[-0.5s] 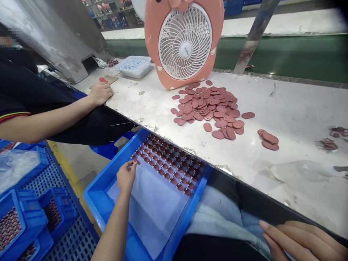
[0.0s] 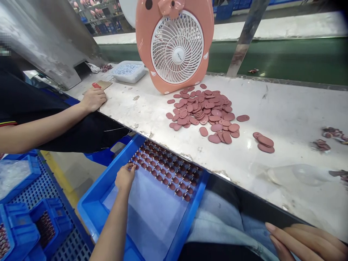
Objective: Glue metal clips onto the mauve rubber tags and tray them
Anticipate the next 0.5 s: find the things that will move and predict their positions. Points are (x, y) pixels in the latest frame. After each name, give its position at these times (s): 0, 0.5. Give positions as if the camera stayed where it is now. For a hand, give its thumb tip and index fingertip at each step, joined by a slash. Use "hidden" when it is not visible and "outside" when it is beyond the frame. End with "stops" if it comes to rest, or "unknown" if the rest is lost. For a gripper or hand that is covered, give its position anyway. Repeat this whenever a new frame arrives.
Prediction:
left hand: (135, 166)/(132, 165) (155, 149)/(149, 142)

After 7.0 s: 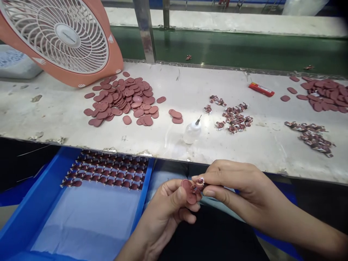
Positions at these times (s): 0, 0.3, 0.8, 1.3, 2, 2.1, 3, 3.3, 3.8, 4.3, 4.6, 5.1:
clear glue bottle with needle tip: (192, 133) (192, 133) (192, 133) (192, 133) (192, 133) (192, 133) (192, 133) (192, 133) (192, 133) (192, 133) (192, 133) (200, 147)
mauve oval rubber tag: (189, 191) (190, 192) (189, 191) (186, 191) (183, 190) (182, 190) (165, 168) (140, 172) (79, 190) (78, 188) (73, 186) (73, 186)
small metal clip: (199, 184) (196, 189) (194, 194) (190, 197) (187, 196) (185, 196) (155, 181) (129, 181) (72, 194) (70, 191) (67, 186) (67, 186)
left hand: (189, 185)/(194, 196) (188, 187)/(194, 195) (188, 188)/(193, 194) (184, 190)/(188, 194) (181, 190)/(186, 193) (178, 190)/(185, 194) (155, 188)/(151, 182) (127, 180)/(130, 181) (78, 189)/(75, 191) (77, 183)/(71, 186) (112, 145)/(103, 132) (142, 163)/(150, 158)
right hand: (204, 191)/(196, 196) (203, 192)/(193, 197) (204, 196)/(198, 206) (201, 197)/(193, 211) (195, 197)/(186, 206) (193, 201)/(182, 204) (166, 184)/(158, 180) (145, 198)/(136, 195) (172, 191)/(165, 191) (187, 178)/(178, 178) (190, 148)/(205, 126) (193, 155)/(189, 145)

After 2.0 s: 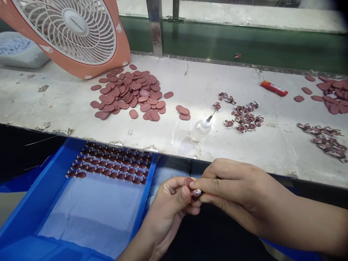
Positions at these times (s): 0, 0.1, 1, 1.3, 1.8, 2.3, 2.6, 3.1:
clear glue bottle with needle tip: (201, 129) (201, 129) (201, 129) (201, 129) (201, 129) (201, 129) (201, 129) (212, 145)
mauve oval rubber tag: (190, 187) (189, 187) (172, 164) (145, 166) (83, 181) (83, 179) (78, 177) (78, 177)
small metal clip: (196, 193) (194, 193) (163, 176) (135, 175) (76, 185) (75, 181) (73, 177) (73, 177)
left hand: (191, 187)/(193, 190) (187, 186)/(193, 191) (163, 183)/(159, 177) (133, 174)/(136, 175) (82, 180)/(79, 181) (82, 174)/(76, 176) (118, 138)/(109, 125) (149, 158)/(158, 153)
right hand: (206, 194)/(195, 203) (203, 199)/(192, 201) (174, 180)/(167, 175) (152, 193)/(144, 189) (178, 187)/(171, 187) (194, 175)/(185, 174) (198, 145)/(214, 123) (202, 152)/(197, 142)

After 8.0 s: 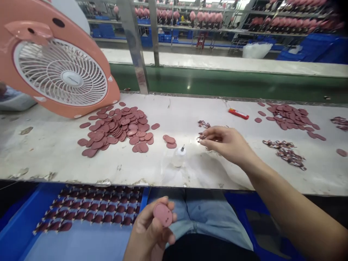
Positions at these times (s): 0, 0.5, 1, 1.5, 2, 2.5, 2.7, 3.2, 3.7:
mauve oval rubber tag: (163, 215) (182, 224) (184, 224) (184, 223) (181, 225) (179, 225) (178, 226) (167, 227) (164, 228)
small metal clip: (202, 137) (192, 219) (191, 222) (190, 224) (188, 230) (186, 233) (184, 232) (172, 227) (168, 227)
left hand: (165, 215)/(167, 199) (178, 218)/(189, 219) (181, 220)/(189, 217) (180, 221)/(189, 217) (179, 227)/(184, 220) (179, 227)/(184, 221) (177, 226)/(182, 220) (160, 225)/(172, 222) (155, 224)/(167, 227)
right hand: (199, 141)/(200, 139) (194, 225)/(180, 219) (195, 223)/(186, 234) (195, 224)/(192, 242) (193, 230)/(186, 244) (191, 230)/(183, 244) (188, 230)/(182, 243) (182, 242)/(161, 224) (178, 232)/(161, 224)

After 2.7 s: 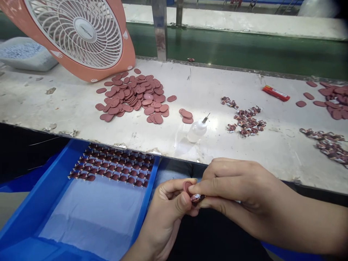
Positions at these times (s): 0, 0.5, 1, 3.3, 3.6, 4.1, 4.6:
clear glue bottle with needle tip: (197, 130) (197, 130) (197, 130) (197, 130) (197, 130) (216, 155) (215, 169)
mauve oval rubber tag: (190, 191) (179, 190) (176, 191) (93, 180) stops
small metal clip: (196, 198) (184, 192) (180, 190) hidden (87, 180) stops
mauve oval rubber tag: hidden hidden hidden hidden hidden (168, 158) (193, 185)
left hand: (192, 191)/(195, 187) (174, 187)/(184, 187) (169, 185)/(180, 190) (85, 176)/(80, 177) (146, 138)/(141, 123) (163, 162)/(172, 155) (191, 179)/(186, 172)
right hand: (203, 196)/(195, 206) (196, 205)/(178, 185) (193, 196)/(177, 185) (212, 169)/(210, 162) (191, 142)/(202, 125) (206, 159)/(204, 147) (193, 183)/(198, 164)

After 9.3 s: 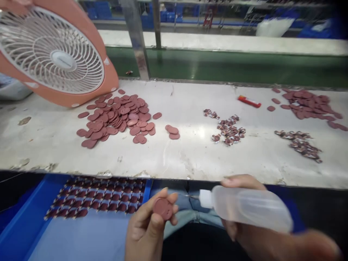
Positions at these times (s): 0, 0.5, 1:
clear glue bottle with needle tip: (247, 208) (181, 156) (182, 150)
right hand: (280, 214)/(222, 187) (184, 157)/(186, 136) (213, 136)/(217, 136)

